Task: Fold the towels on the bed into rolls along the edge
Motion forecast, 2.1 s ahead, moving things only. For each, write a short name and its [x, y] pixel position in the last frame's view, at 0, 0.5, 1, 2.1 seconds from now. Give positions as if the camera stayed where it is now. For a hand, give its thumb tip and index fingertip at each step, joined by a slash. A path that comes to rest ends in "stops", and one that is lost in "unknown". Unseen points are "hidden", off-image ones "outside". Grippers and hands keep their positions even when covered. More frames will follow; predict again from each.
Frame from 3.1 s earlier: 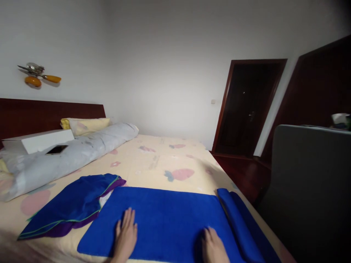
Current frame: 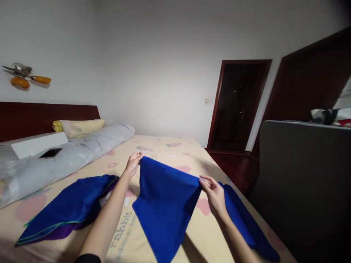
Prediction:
blue towel: [166, 203] [167, 192] [167, 190] [166, 188]
left hand: [145, 154]/[143, 155] [141, 160]/[141, 155] [138, 158]/[137, 158] [137, 157]/[136, 156]
right hand: [200, 179]/[200, 176] [199, 163]/[197, 159] [198, 161]/[197, 163] [195, 163]/[194, 158]

